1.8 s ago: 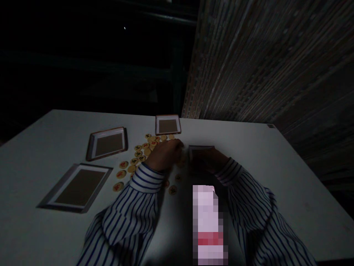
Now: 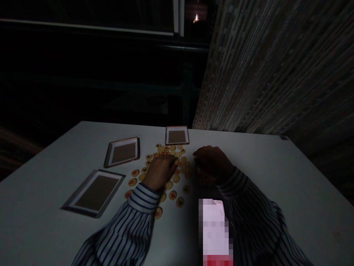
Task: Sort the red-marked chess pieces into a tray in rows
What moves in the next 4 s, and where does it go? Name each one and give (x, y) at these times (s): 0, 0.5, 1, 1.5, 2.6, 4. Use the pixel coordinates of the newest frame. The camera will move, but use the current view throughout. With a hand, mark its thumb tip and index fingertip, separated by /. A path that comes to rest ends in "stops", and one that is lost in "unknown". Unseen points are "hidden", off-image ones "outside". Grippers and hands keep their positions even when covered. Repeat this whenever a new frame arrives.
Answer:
left hand: (177, 164)/(176, 165) (179, 159)/(180, 160) (180, 152)/(183, 152) (181, 152)/(182, 152) (172, 166)/(174, 166) (177, 172)/(176, 169)
right hand: (196, 160)/(193, 156) (194, 159)/(192, 157) (186, 157)/(185, 152) (180, 157)/(180, 153) (190, 157)/(190, 158) (198, 162)/(196, 159)

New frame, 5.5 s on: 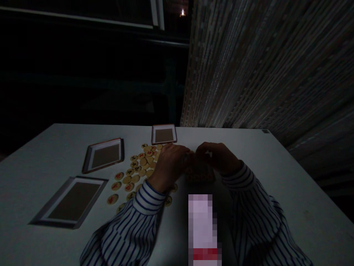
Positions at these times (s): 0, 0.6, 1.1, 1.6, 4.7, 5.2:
left hand: (192, 157)/(190, 154) (193, 157)/(194, 154) (191, 154)/(190, 151) (193, 155)/(190, 153) (190, 168)/(187, 171) (189, 168)/(187, 171)

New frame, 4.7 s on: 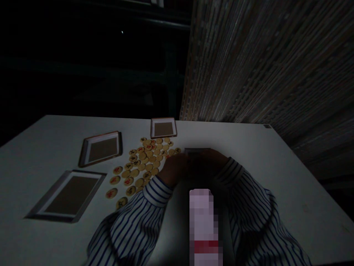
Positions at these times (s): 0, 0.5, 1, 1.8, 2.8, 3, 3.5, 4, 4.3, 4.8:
left hand: (190, 162)/(187, 165) (190, 163)/(188, 165) (190, 163)/(188, 165) (182, 149)/(183, 148) (130, 150)/(132, 144) (110, 159)/(116, 151) (79, 189)/(87, 179) (93, 192)/(101, 183) (101, 189)/(108, 179) (112, 188)/(116, 178)

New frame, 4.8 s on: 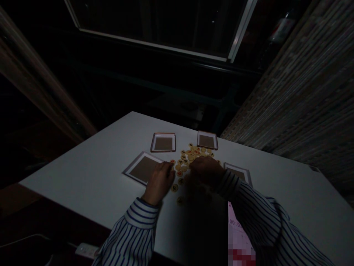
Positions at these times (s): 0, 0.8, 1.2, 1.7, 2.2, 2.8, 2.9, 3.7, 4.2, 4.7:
round wooden chess piece with red mark: (173, 163) (173, 163) (172, 162) (179, 165) (194, 166) (215, 167) (218, 167) (237, 163) (244, 162) (243, 162)
left hand: (173, 171)/(175, 165) (173, 170)/(173, 168) (174, 169)/(174, 166) (181, 169)/(180, 160) (198, 170)/(196, 161) (219, 171)/(219, 162) (223, 171)/(222, 162) (240, 167)/(245, 157) (248, 167)/(253, 157) (244, 166)/(245, 159)
right hand: (193, 170)/(193, 170) (190, 173)/(188, 171) (191, 173)/(189, 171) (200, 170)/(197, 167) (219, 167)/(215, 162) (238, 171)/(233, 165) (240, 171)/(235, 166) (251, 166)/(248, 166) (255, 165)/(251, 166) (253, 165)/(250, 164)

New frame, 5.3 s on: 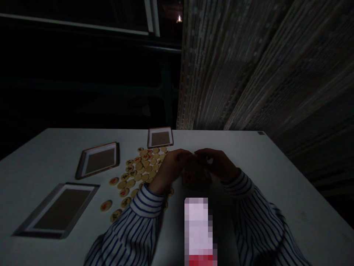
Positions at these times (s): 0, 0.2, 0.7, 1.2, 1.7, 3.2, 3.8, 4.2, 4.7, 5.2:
left hand: (192, 157)/(194, 157) (192, 157)/(193, 157) (191, 159)/(195, 159) (190, 169)/(195, 172) (193, 173)/(193, 179) (191, 175)/(190, 178) (190, 176)/(190, 179) (191, 176)/(190, 179) (190, 175)/(190, 179) (186, 170)/(190, 167)
right hand: (198, 161)/(194, 157) (195, 161)/(193, 161) (196, 165)/(194, 162) (202, 173)/(200, 169) (200, 173)/(200, 171) (203, 174)/(202, 174) (202, 174)/(201, 174) (202, 174)/(202, 175) (202, 175)/(202, 175) (207, 168)/(205, 166)

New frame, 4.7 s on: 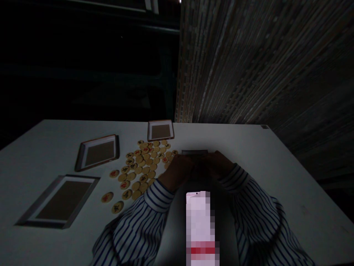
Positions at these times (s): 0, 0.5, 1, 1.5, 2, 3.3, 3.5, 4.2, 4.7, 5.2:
left hand: (191, 168)/(191, 172) (187, 163)/(191, 160) (179, 164)/(187, 157) (173, 188)/(176, 177) (170, 189)/(172, 180) (179, 199)/(184, 198) (178, 198)/(183, 197) (136, 218)/(135, 205) (143, 220)/(140, 209) (143, 217)/(140, 208)
right hand: (203, 168)/(203, 169) (209, 161)/(206, 160) (211, 159)/(207, 154) (214, 168)/(209, 161) (214, 168)/(211, 162) (215, 174)/(211, 168) (213, 174)/(211, 168) (203, 179)/(199, 172) (179, 199)/(172, 193) (172, 204)/(164, 198)

